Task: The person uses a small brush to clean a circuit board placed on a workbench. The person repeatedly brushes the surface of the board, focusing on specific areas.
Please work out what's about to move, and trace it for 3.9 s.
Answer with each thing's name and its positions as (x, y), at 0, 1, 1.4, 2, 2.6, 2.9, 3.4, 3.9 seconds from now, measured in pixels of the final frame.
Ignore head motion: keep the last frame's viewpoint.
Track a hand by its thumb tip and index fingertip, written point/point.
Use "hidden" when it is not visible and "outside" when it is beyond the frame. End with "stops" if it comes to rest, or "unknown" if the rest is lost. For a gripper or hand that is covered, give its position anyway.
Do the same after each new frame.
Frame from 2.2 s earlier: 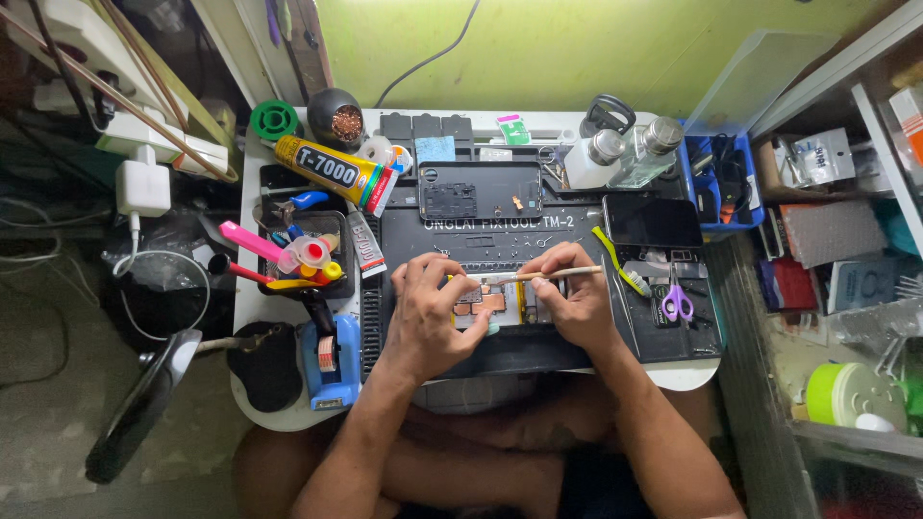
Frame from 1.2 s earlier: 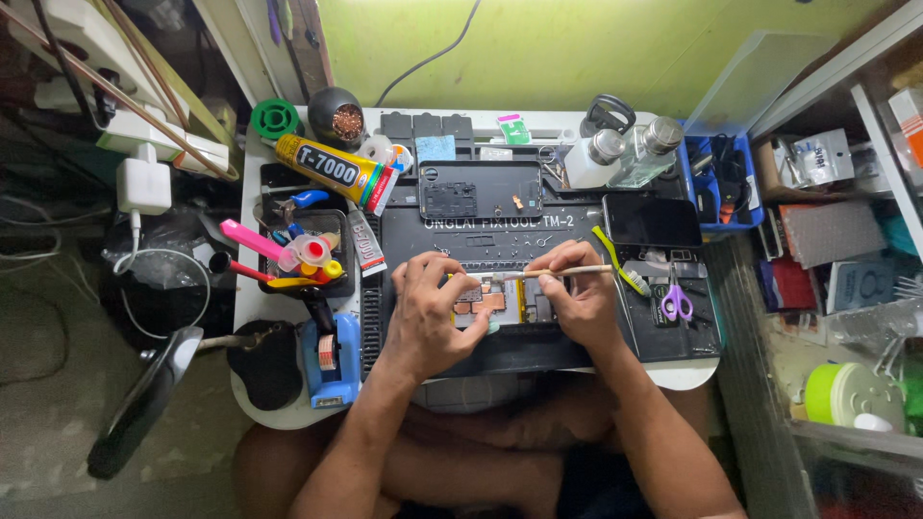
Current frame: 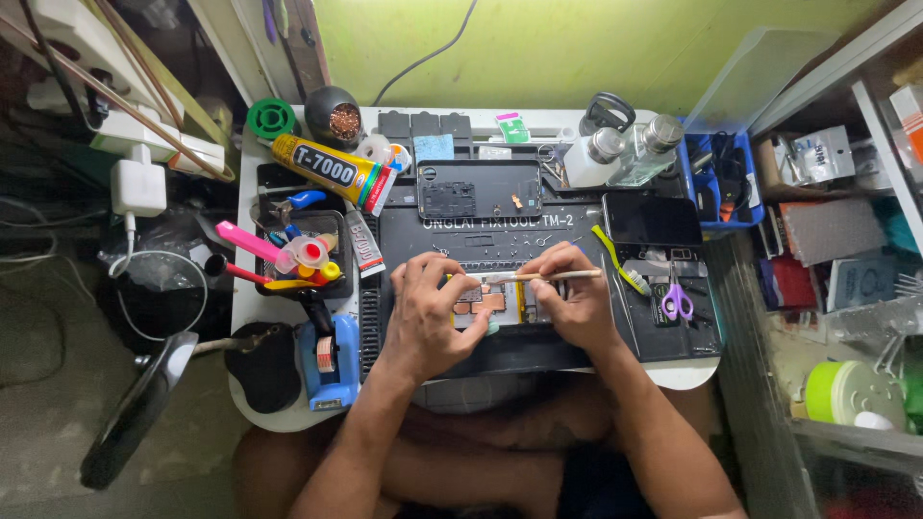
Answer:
small wooden-handled brush: (539, 277) (550, 272) (562, 271) (570, 275) (611, 238) (600, 229) (561, 263) (563, 260)
left hand: (485, 312)/(476, 290) (485, 315)/(476, 287) (489, 318)/(480, 273) (497, 322)/(486, 278) (488, 351)/(489, 262) (480, 347)/(486, 261) (482, 344)/(480, 263) (449, 292)/(451, 253)
right hand: (529, 280)/(543, 280) (542, 273)/(554, 273) (551, 273)/(563, 273) (559, 275)/(570, 276) (605, 236)/(611, 234) (587, 231)/(590, 227) (552, 270)/(556, 261) (565, 262)/(582, 249)

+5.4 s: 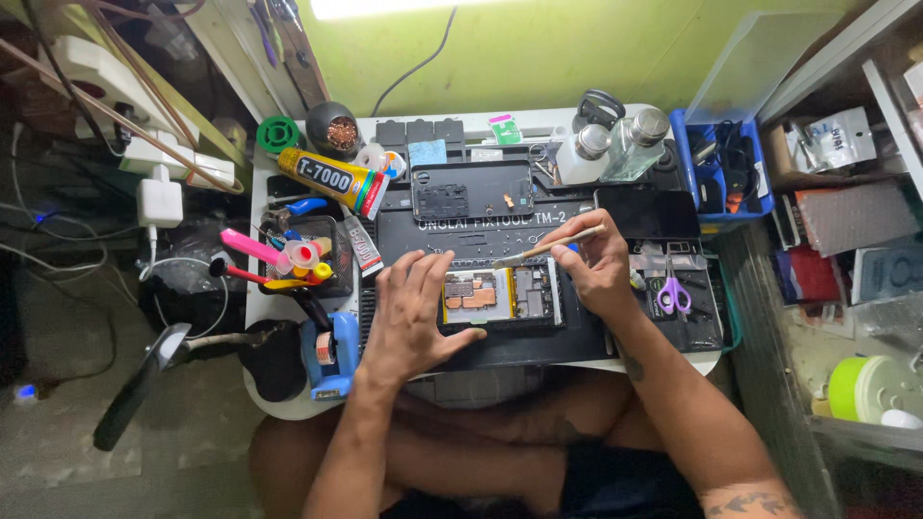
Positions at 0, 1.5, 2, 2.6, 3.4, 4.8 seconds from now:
small wooden-handled brush: (549, 245) (546, 248) (558, 239) (549, 242) (535, 255) (533, 256)
left hand: (479, 336)/(452, 253) (495, 340)/(465, 253) (468, 337)/(461, 256) (471, 334)/(463, 260) (468, 286)/(458, 275) (465, 287)/(456, 280)
right hand: (552, 244)/(567, 237) (548, 248)/(566, 240) (560, 237)/(577, 231) (552, 241)/(568, 234) (539, 253)/(548, 250) (533, 257)/(540, 255)

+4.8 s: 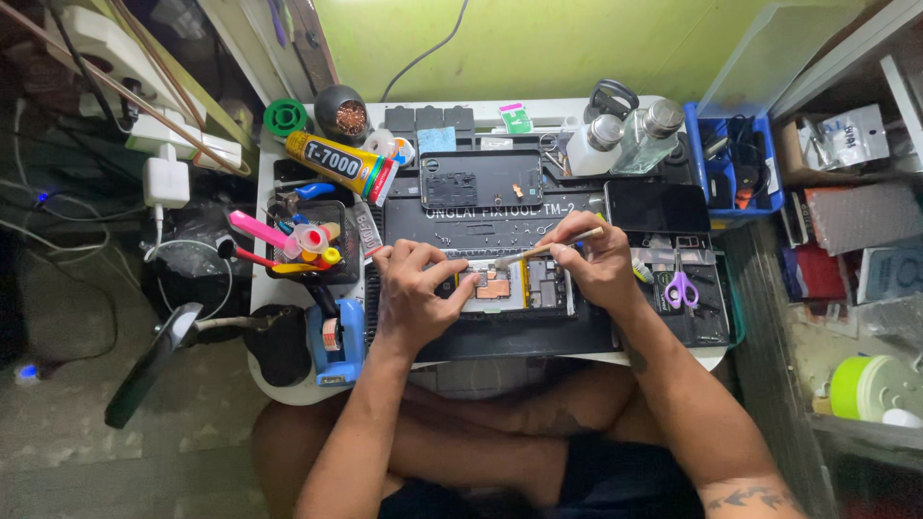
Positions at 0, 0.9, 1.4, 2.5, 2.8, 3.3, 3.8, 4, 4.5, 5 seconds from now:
small wooden-handled brush: (547, 247) (552, 246) (550, 249) (554, 245) (554, 245) (546, 248) (559, 244) (548, 244) (560, 242) (567, 238)
left hand: (476, 276)/(466, 269) (473, 277)/(466, 267) (478, 276)/(468, 263) (481, 296)/(471, 267) stops
right hand: (547, 247)/(554, 246) (552, 244)/(556, 244) (549, 248)/(554, 248) (555, 242)/(559, 243) (554, 243)/(558, 243) (549, 247)/(551, 246) (559, 240)/(562, 239) (551, 243)/(551, 241) (559, 237)/(564, 239) (567, 236)/(572, 238)

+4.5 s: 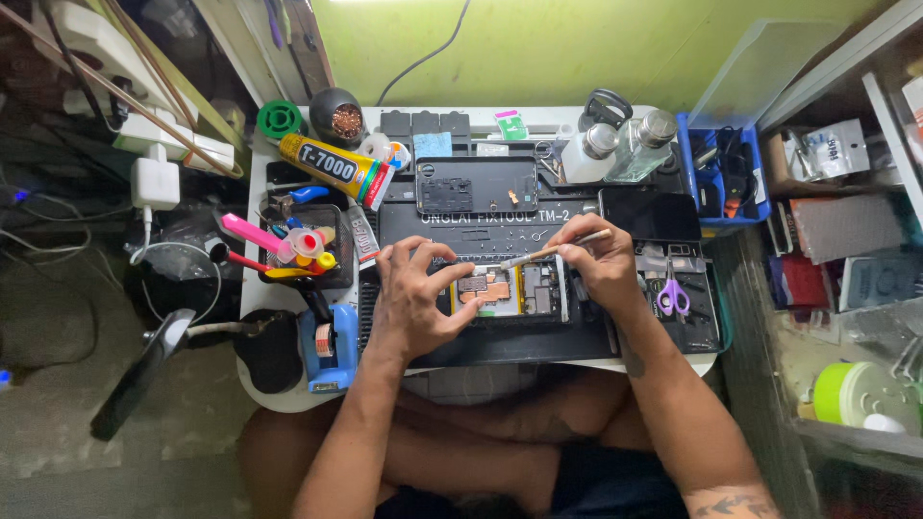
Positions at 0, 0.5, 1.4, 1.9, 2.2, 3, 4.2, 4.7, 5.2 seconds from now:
small wooden-handled brush: (555, 249) (563, 246) (555, 248) (551, 250) (545, 251) (549, 252) (544, 255) (552, 252) (539, 259)
right hand: (555, 245)/(559, 246) (562, 243)/(567, 245) (557, 246)/(560, 248) (552, 248)/(556, 248) (550, 250)/(551, 250) (552, 250)/(552, 250) (546, 254)/(544, 256) (553, 251)/(553, 254) (542, 259)/(539, 259)

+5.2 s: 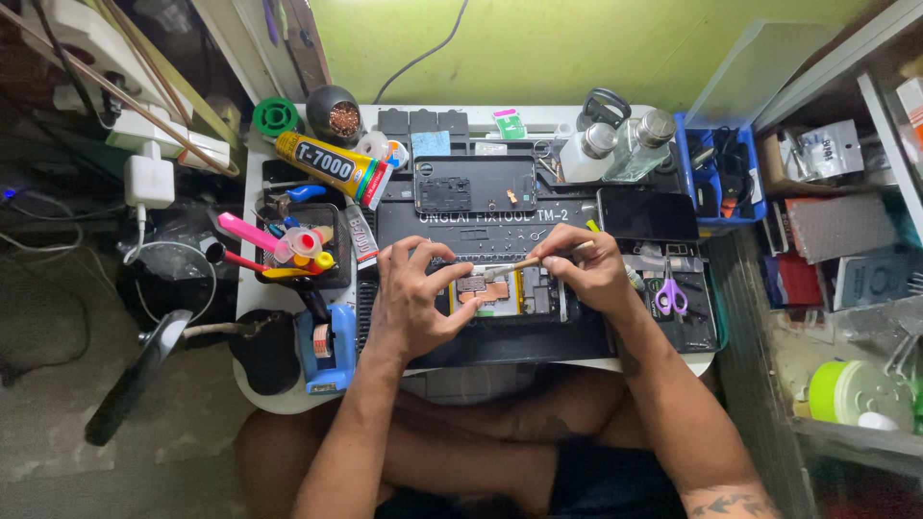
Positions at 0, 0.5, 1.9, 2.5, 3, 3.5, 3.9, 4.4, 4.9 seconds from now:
small wooden-handled brush: (538, 259) (537, 262) (536, 264) (537, 259) (538, 262) (537, 265) (530, 265) (523, 272) (521, 267)
right hand: (540, 259)/(538, 259) (540, 263)/(536, 263) (539, 266)/(535, 266) (541, 259)/(536, 257) (540, 266)/(537, 266) (540, 266)/(536, 266) (534, 268)/(528, 264) (528, 277)/(523, 272) (528, 274)/(523, 267)

